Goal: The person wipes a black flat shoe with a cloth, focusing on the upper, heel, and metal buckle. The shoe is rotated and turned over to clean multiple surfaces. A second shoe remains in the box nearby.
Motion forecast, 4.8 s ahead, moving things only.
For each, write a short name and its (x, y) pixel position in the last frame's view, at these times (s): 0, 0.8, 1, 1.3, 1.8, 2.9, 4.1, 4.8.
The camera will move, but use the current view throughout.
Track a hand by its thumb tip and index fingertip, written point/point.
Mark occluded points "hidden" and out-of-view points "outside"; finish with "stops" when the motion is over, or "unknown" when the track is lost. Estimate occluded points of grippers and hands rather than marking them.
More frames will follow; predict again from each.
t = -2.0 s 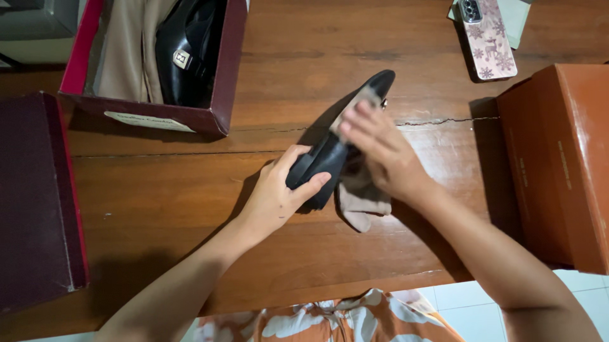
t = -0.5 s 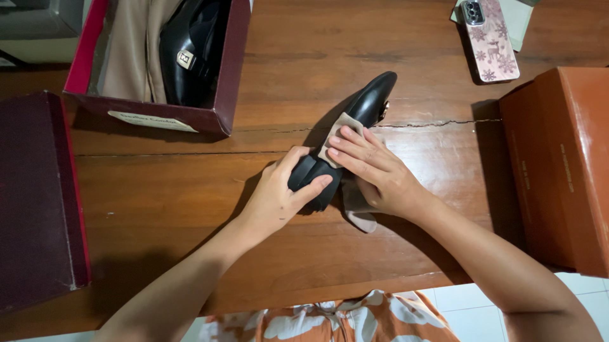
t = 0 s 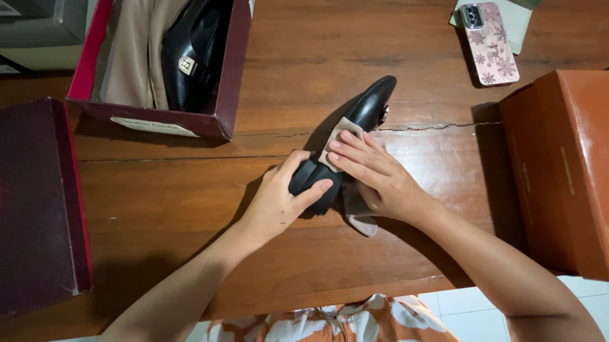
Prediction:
beige cloth: (355, 181) (355, 180) (355, 179) (355, 180) (354, 190) (368, 169) (363, 176) (365, 179)
right hand: (361, 171)/(333, 156) (361, 172)/(332, 157) (361, 172)/(332, 157) (361, 172)/(332, 157) (362, 173)/(328, 163) (382, 150)/(352, 128) (369, 156)/(343, 139) (375, 158)/(344, 139)

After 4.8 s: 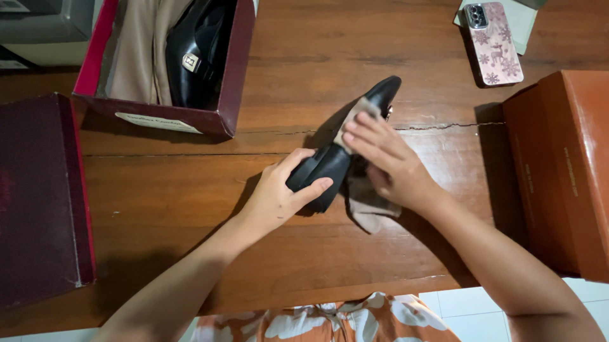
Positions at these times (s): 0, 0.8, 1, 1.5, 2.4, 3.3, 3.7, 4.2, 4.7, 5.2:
beige cloth: (366, 176) (370, 161) (353, 183) (364, 172) (370, 175) (376, 168) (384, 162) (390, 158) stops
right hand: (377, 155)/(346, 136) (388, 150)/(354, 126) (364, 176)/(327, 163) (372, 160)/(333, 150) (365, 165)/(336, 154) (355, 155)/(341, 141) (366, 136)/(357, 123) (377, 126)/(367, 109) (401, 113)/(394, 87) (393, 123)/(385, 102)

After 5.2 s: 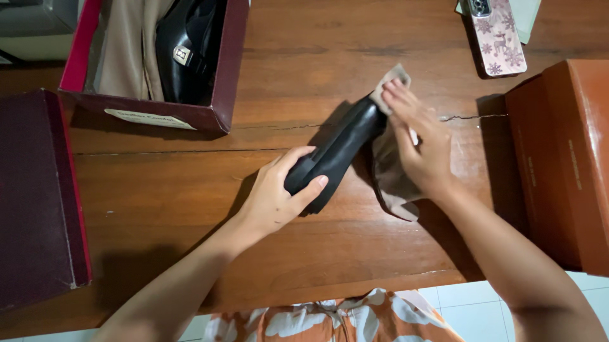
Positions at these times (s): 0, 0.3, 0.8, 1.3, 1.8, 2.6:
beige cloth: (394, 152) (356, 167) (370, 155) (362, 159) (360, 154) (364, 169)
right hand: (393, 117)/(384, 94) (345, 176)/(325, 164) (352, 167)/(329, 155) (351, 169)/(330, 161) (355, 170)/(344, 158) (355, 173)/(344, 159)

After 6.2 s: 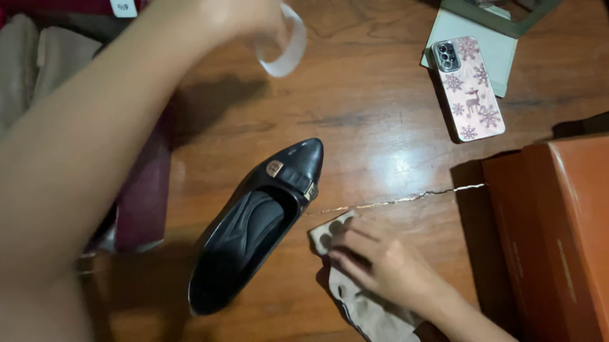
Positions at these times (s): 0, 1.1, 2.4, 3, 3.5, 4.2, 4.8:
black flat shoe with metal buckle: (255, 224) (256, 212) (259, 228) (244, 228) (232, 220) (309, 246) (186, 137)
beige cloth: (360, 290) (362, 331) (362, 331) (362, 331) (360, 331) (393, 316) (379, 307)
small round white container: hidden hidden hidden (408, 175) (407, 190) stops
left hand: (292, 74)/(290, 42) (245, 300)/(224, 255) (241, 301)/(221, 272) (228, 303)/(200, 240) (201, 285)/(194, 229) (240, 331)/(215, 339) (224, 172)/(222, 179)
right hand: (336, 257)/(336, 240) (493, 233)/(499, 225) (472, 198)/(472, 197) (421, 189)/(425, 185) (352, 283)/(340, 251) (381, 226)/(376, 187) (357, 226)/(349, 220)

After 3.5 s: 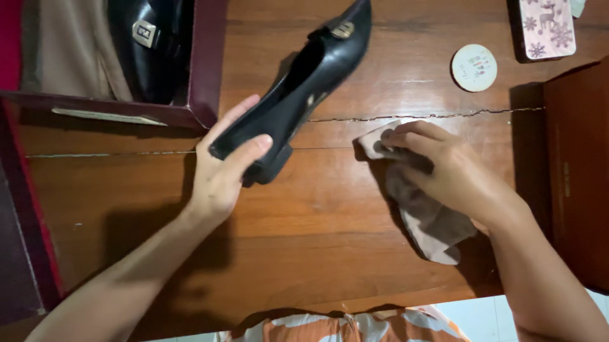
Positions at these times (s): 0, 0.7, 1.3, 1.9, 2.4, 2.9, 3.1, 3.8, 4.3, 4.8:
black flat shoe with metal buckle: (297, 95) (376, 117) outside (288, 17) stops
black flat shoe with metal buckle: (152, 36) (152, 36) (152, 36) (152, 36) outside outside (271, 54) (372, 158) (341, 142) (340, 139)
beige cloth: (419, 195) (441, 197) (427, 189) (431, 185) (426, 184) (436, 184) (440, 184) (465, 162) (427, 148) (414, 146)
left hand: (270, 147)/(259, 101) (303, 191)/(283, 192) (303, 31)/(299, 40) outside outside outside (198, 42)/(196, 27) (343, 222)/(342, 135) (327, 199)/(321, 127) (323, 187)/(316, 129)
right hand: (400, 173)/(391, 143) (445, 107)/(444, 72) (417, 114)/(405, 112) (412, 112)/(401, 111) (408, 111)/(401, 109) (399, 129)/(404, 109) (403, 125)/(408, 99) (459, 100)/(450, 86) (426, 125)/(418, 91) (412, 117)/(406, 81)

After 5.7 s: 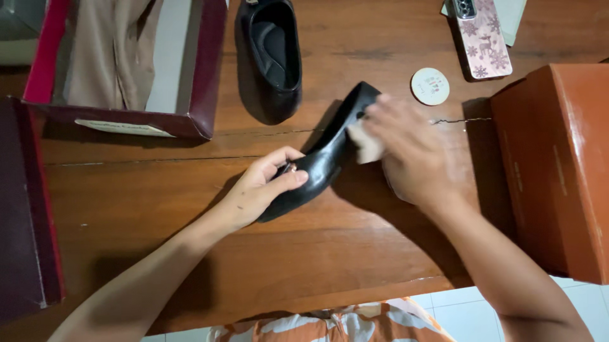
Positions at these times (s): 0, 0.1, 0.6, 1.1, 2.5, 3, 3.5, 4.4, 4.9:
black flat shoe with metal buckle: (322, 154) (317, 154) (309, 148) (307, 143) (316, 159) (316, 167) (317, 161) stops
beige cloth: (376, 147) (377, 146) (360, 143) (342, 171) (420, 132) (368, 157) (369, 169) (341, 165) (346, 183)
left hand: (303, 177)/(309, 171) (299, 168)/(305, 167) (290, 157)/(296, 156) (295, 165)/(293, 165) (305, 194)/(297, 194) (311, 206)/(309, 201) (313, 231)/(313, 178) (298, 203)/(311, 169) (301, 207)/(313, 179)
right hand: (386, 134)/(367, 118) (359, 153)/(346, 125) (354, 146)/(339, 117) (352, 172)/(326, 152) (449, 113)/(427, 91) (371, 139)/(349, 114) (375, 145)/(355, 120) (345, 178)/(326, 159) (319, 203)/(302, 195)

